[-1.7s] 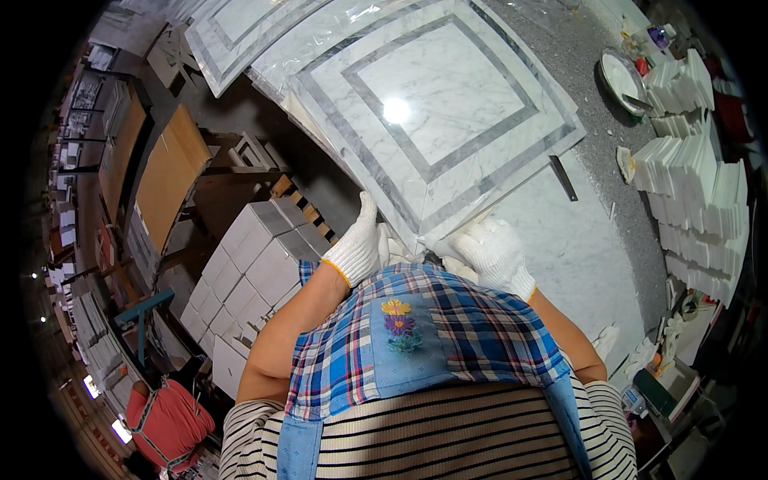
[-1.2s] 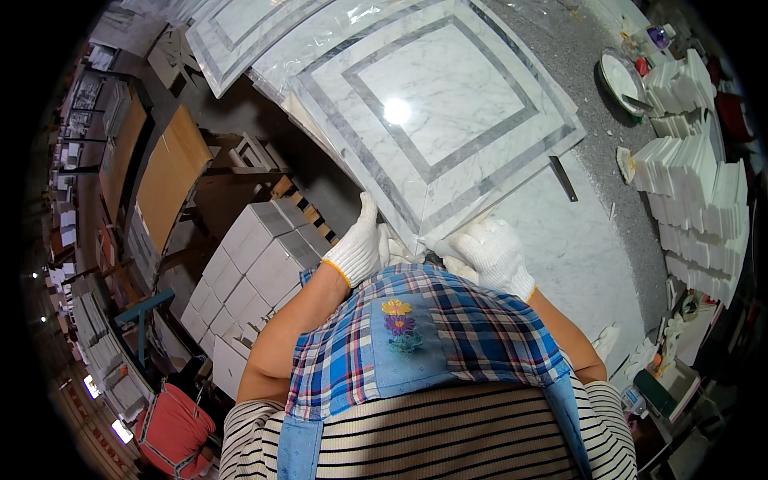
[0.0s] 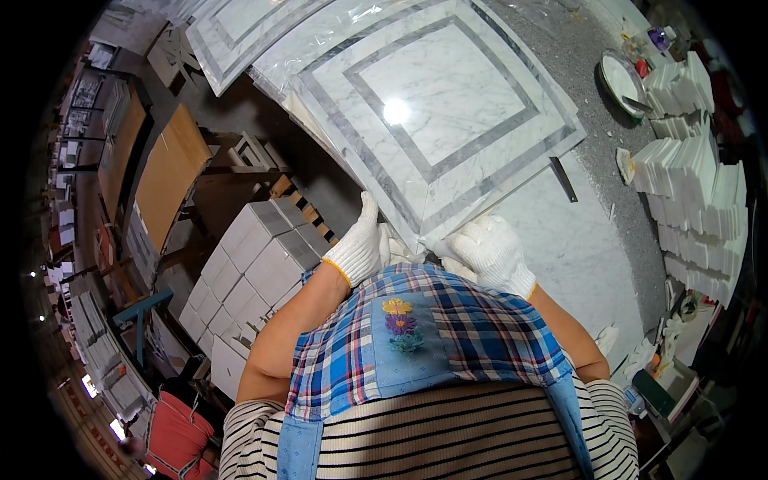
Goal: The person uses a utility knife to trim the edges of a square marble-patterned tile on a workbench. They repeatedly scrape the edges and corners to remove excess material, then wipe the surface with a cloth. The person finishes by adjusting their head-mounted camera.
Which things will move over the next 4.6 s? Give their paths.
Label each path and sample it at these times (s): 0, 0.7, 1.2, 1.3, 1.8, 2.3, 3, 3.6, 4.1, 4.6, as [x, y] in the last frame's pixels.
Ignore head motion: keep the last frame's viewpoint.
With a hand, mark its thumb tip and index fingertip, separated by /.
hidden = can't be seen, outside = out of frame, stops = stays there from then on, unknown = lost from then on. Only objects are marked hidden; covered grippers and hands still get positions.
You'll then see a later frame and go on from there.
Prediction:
square marble tile with grey borders on clear film: [439, 102] [440, 102] [439, 102] [439, 102] [440, 102] [439, 102] [436, 102] [428, 92] [448, 97] [443, 90]
right hand: [447, 262]/[455, 247] [445, 263]/[456, 249] [447, 261]/[450, 245] [447, 262]/[450, 245] [448, 261]/[453, 249] [448, 256]/[444, 243] [453, 255]/[455, 239] [506, 206]/[507, 191] [537, 189]/[543, 174] [608, 201]/[614, 198]

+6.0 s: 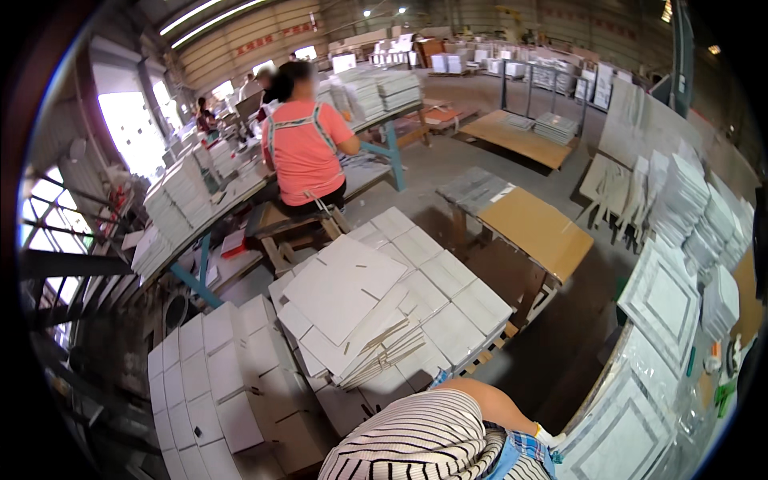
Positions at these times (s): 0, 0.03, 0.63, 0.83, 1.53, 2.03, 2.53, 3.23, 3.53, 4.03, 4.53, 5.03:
square marble tile with grey borders on clear film: [618, 442] [621, 437] [607, 452] [605, 458] [610, 455] stops
dark utility knife blade: outside outside outside outside outside outside outside [521, 479] [520, 477] [529, 476] stops
left hand: [578, 429]/[555, 456] [578, 428]/[555, 455] [554, 431]/[522, 454] [553, 432]/[522, 463] [553, 436]/[514, 473] [557, 439]/[520, 474] [557, 439]/[520, 475] [555, 441]/[518, 474] [550, 439]/[517, 474] [554, 440]/[519, 475] stops
right hand: [609, 466]/[620, 463] [609, 463]/[620, 459] outside outside outside outside [511, 479]/outside [510, 477]/outside [510, 476]/outside [519, 479]/[533, 479] stops

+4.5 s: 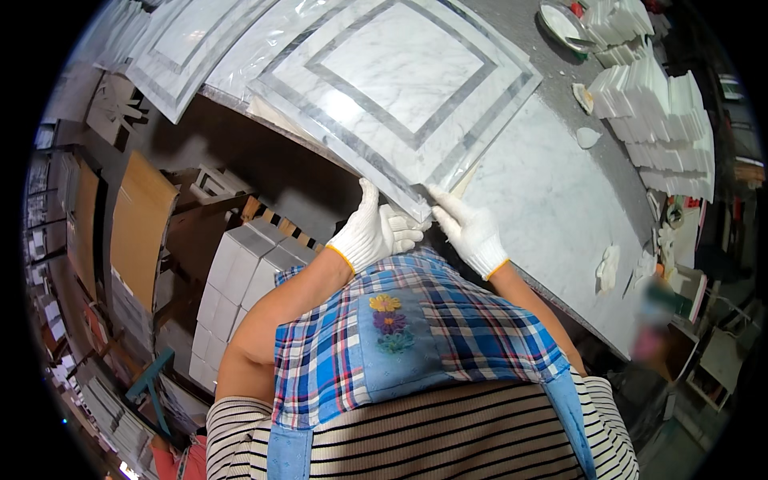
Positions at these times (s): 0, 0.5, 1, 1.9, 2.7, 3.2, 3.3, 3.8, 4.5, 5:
dark utility knife blade: [426, 194] [422, 199] [427, 195] [427, 192] [424, 195] [435, 200] [435, 203] [422, 223] stops
left hand: [360, 175]/[422, 210] [360, 175]/[420, 208] [360, 176]/[422, 207] [361, 181]/[417, 198] [362, 177]/[409, 176] [374, 183]/[417, 195] [375, 186]/[416, 198] [409, 228]/[410, 236] [412, 223]/[413, 233] [412, 222]/[415, 230]
right hand: [436, 212]/[429, 187] [434, 215]/[425, 192] [443, 208]/[430, 186] [451, 192]/[428, 183] [452, 183]/[422, 186] [450, 214]/[438, 188] [447, 218]/[439, 190] [422, 242]/[433, 210] [425, 241]/[440, 218] [425, 243]/[438, 222]

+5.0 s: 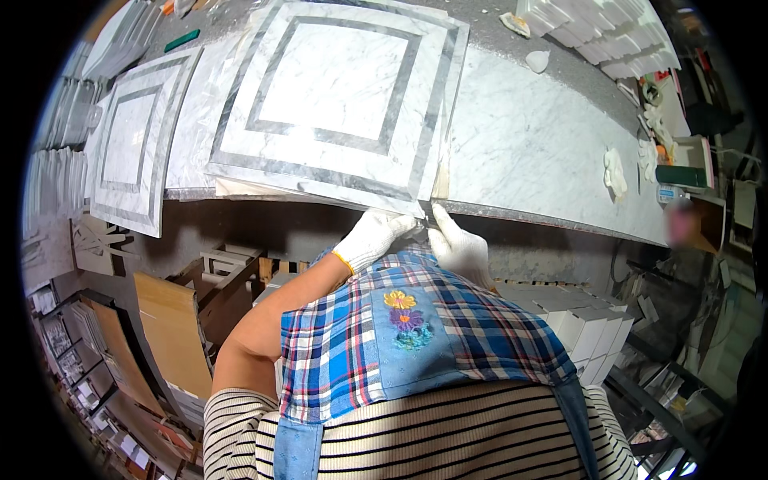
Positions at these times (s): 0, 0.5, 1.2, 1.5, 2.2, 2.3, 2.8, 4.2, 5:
square marble tile with grey borders on clear film: [335, 82] [335, 80] [336, 79] [336, 79] [334, 79] [333, 79] [335, 69] [330, 71] [358, 78]
dark utility knife blade: [428, 215] [428, 217] [429, 218] [425, 209] [420, 217] [428, 214] [479, 198] [450, 70] [450, 30]
left hand: [413, 220]/[420, 225] [414, 219]/[420, 224] [414, 219]/[420, 226] [413, 219]/[418, 226] [414, 220]/[419, 228] [414, 220]/[419, 228] [417, 208]/[418, 219] [247, 119]/[222, 140] [312, 171]/[283, 204]
right hand: [434, 232]/[437, 207] [434, 233]/[436, 208] [435, 234]/[434, 209] [434, 224]/[433, 200] [435, 230]/[429, 209] [442, 228]/[434, 210] [483, 224]/[485, 196] [452, 89]/[450, 89] [457, 45]/[459, 48]

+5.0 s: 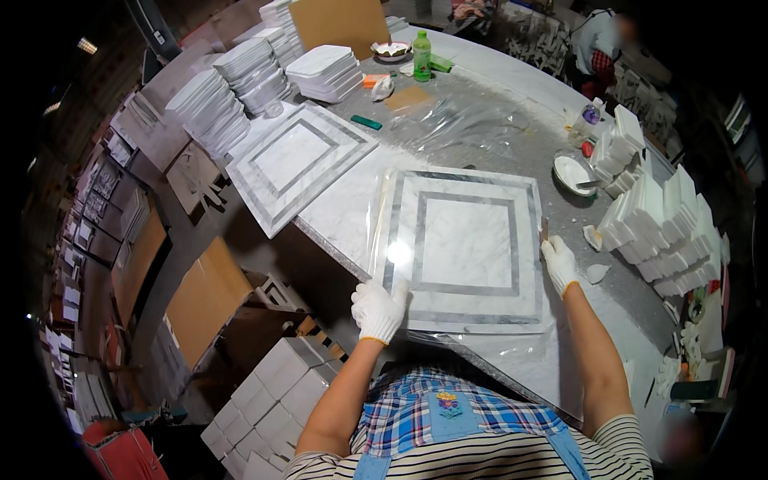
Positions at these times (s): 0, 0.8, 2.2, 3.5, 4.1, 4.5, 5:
square marble tile with grey borders on clear film: [468, 242] [467, 243] [484, 256] stops
dark utility knife blade: [545, 229] [546, 226] [369, 144] [397, 165] [396, 165] [376, 170] [376, 185]
left hand: [406, 283]/[372, 291] [413, 296]/[383, 307] [270, 228]/[268, 226] [256, 238]/[259, 232] [256, 243]/[260, 233] [253, 235]/[257, 227] [249, 218]/[256, 209]
right hand: [544, 243]/[545, 246] [547, 230]/[546, 234] [371, 151]/[379, 151] [398, 175]/[406, 176] [395, 175]/[405, 179] [376, 180]/[385, 185] [374, 195]/[384, 199]

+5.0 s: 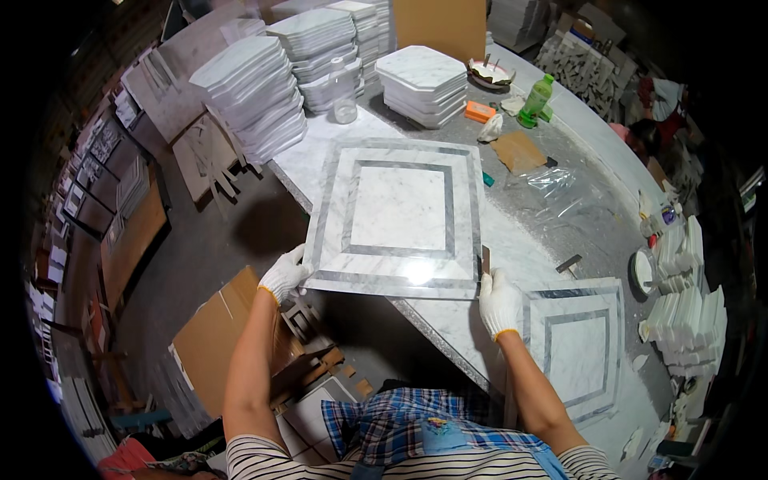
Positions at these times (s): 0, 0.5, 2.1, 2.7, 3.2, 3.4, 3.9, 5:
square marble tile with grey borders: [401, 208] [402, 209] [467, 255] stops
dark utility knife blade: [486, 260] [493, 264] [611, 432] [623, 457] [619, 466] [615, 470] [613, 474] hidden
narrow utility knife blade: hidden hidden [655, 457] [642, 456] [631, 479] stops
left hand: [311, 270]/[317, 253] [302, 250]/[292, 235] [603, 442]/[594, 448] [617, 465]/[612, 467] [614, 470]/[608, 473] [612, 473]/[605, 475] [611, 476]/[605, 478] [610, 463]/[613, 458]
right hand: [485, 275]/[491, 279] [490, 285]/[492, 290] [618, 458]/[620, 453] [627, 460]/[629, 458] outside outside/[616, 479] outside/[610, 479] outside/[611, 477]

